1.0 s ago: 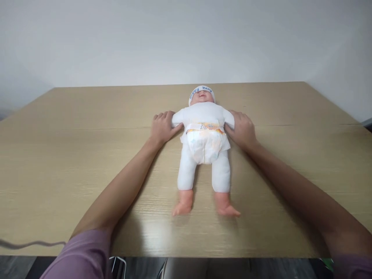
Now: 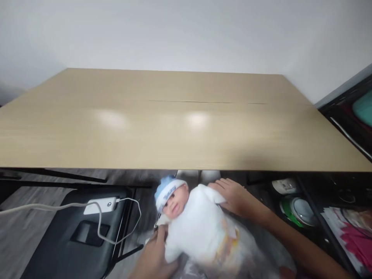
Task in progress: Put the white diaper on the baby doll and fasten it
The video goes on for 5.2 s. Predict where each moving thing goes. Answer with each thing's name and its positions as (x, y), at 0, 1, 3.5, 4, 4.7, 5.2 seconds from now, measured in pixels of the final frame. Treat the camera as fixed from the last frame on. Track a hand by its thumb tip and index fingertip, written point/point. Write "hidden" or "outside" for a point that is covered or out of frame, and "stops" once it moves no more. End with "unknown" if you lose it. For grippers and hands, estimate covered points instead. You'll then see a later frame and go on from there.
baby doll in white outfit: (212, 232) (211, 234) (197, 239) (200, 242) stops
white diaper with orange print: (238, 250) (239, 262) (215, 184) stops
left hand: (175, 262)/(176, 238) (228, 257)/(229, 236) (241, 272)/(238, 245) (239, 273)/(237, 246) stops
right hand: (216, 199)/(207, 191) (228, 203)/(226, 206) (221, 188)/(223, 187) (223, 197)/(225, 189) (215, 184)/(212, 178) (216, 203)/(221, 180)

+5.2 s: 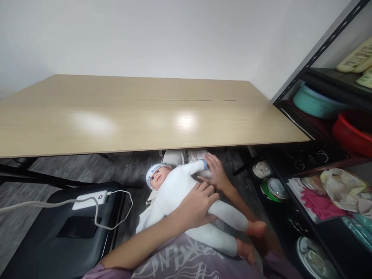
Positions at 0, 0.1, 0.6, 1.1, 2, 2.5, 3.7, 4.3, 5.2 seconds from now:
baby doll in white outfit: (185, 200) (185, 200) (186, 203) (188, 152) (185, 117) (182, 97) (180, 92) stops
left hand: (217, 218)/(216, 201) (219, 221)/(219, 202) (153, 215)/(137, 203) (166, 148)/(160, 142) (160, 121)/(154, 118) (161, 101)/(158, 95) (156, 100)/(153, 91) (148, 95)/(147, 99) (147, 95)/(147, 100)
right hand: (200, 175)/(202, 155) (194, 173)/(191, 161) (193, 171)/(188, 162) (207, 134)/(211, 131) (203, 118)/(208, 118) (198, 100)/(204, 101) (203, 101)/(207, 92) (210, 96)/(209, 98) (211, 98)/(212, 99)

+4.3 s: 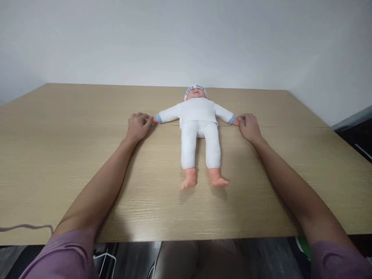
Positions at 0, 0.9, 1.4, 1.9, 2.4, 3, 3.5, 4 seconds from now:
white diaper with orange print: (226, 268) (226, 268) (226, 268) (226, 268) (226, 252) outside outside outside
left hand: (152, 118)/(152, 121) (151, 117)/(151, 122) (154, 125)/(151, 120) outside (233, 251)/(228, 245) outside outside/(213, 273) outside
right hand: (240, 119)/(236, 119) (241, 120)/(241, 120) (244, 122)/(242, 122) outside (227, 248)/(227, 234) outside outside (195, 225)/(191, 201)

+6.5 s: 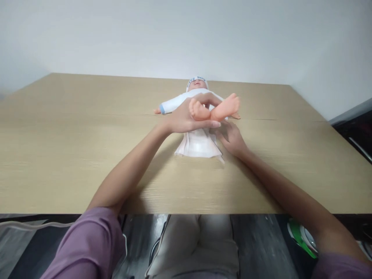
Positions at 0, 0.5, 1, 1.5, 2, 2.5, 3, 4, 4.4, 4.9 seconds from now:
baby doll in white outfit: (198, 101) (199, 109) (199, 117) stops
white diaper with orange print: (198, 139) (199, 140) (199, 140) (199, 140) (201, 136) (199, 114) (199, 128) (200, 133) stops
left hand: (223, 128)/(220, 111) (190, 154)/(193, 138) (177, 152)/(189, 146) (189, 157)/(192, 141) (189, 138)/(190, 137) (194, 97)/(192, 100) (188, 109)/(186, 109) (218, 125)/(212, 117) (218, 128)/(214, 117) (216, 128)/(213, 118)
right hand: (216, 133)/(215, 120) (216, 143)/(208, 139) (223, 146)/(212, 148) (215, 154)/(207, 139) (216, 140)/(208, 139) (207, 99)/(208, 106) (215, 113)/(214, 119) (225, 131)/(231, 131) (224, 132)/(231, 135) (212, 115)/(216, 121)

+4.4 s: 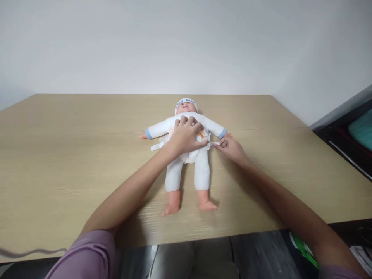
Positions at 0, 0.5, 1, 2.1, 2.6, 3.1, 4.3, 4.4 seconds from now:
white diaper with orange print: (191, 148) (188, 148) (189, 147) (183, 148) (186, 147) stops
left hand: (207, 142)/(202, 131) (205, 142)/(201, 132) (199, 141)/(199, 126) (156, 133)/(153, 140) (174, 125)/(175, 136) (173, 130)/(170, 135) (185, 162)/(174, 167) (184, 163)/(175, 167)
right hand: (214, 145)/(221, 146) (199, 130)/(204, 135) (204, 142)/(199, 134) (172, 137)/(174, 135) (174, 133)/(171, 128) (183, 129)/(176, 124) (192, 168)/(192, 164) (192, 168)/(191, 164)

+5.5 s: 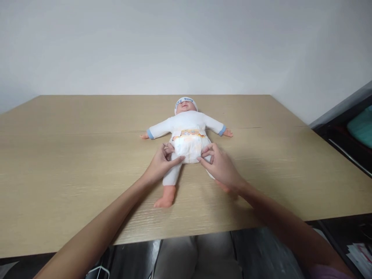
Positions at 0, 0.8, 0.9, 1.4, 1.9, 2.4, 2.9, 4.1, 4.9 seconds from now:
baby doll in white outfit: (188, 133) (188, 133) (188, 133) (188, 133) (188, 133) (188, 133) (187, 134) outside outside
white diaper with orange print: (189, 147) (189, 147) (188, 147) (186, 149) (187, 149) (187, 149) (188, 149) outside outside
left hand: (184, 157)/(172, 151) (183, 156)/(184, 154) (181, 155)/(182, 152) (178, 155)/(178, 153) (177, 152)/(179, 153) (179, 153)/(176, 155) (164, 141)/(158, 131) unknown
right hand: (199, 158)/(205, 154) (197, 160)/(198, 161) (197, 160)/(199, 162) (196, 158)/(200, 161) (196, 156)/(200, 160) (198, 156)/(201, 157) (213, 137)/(218, 127) (248, 278)/(227, 260) outside

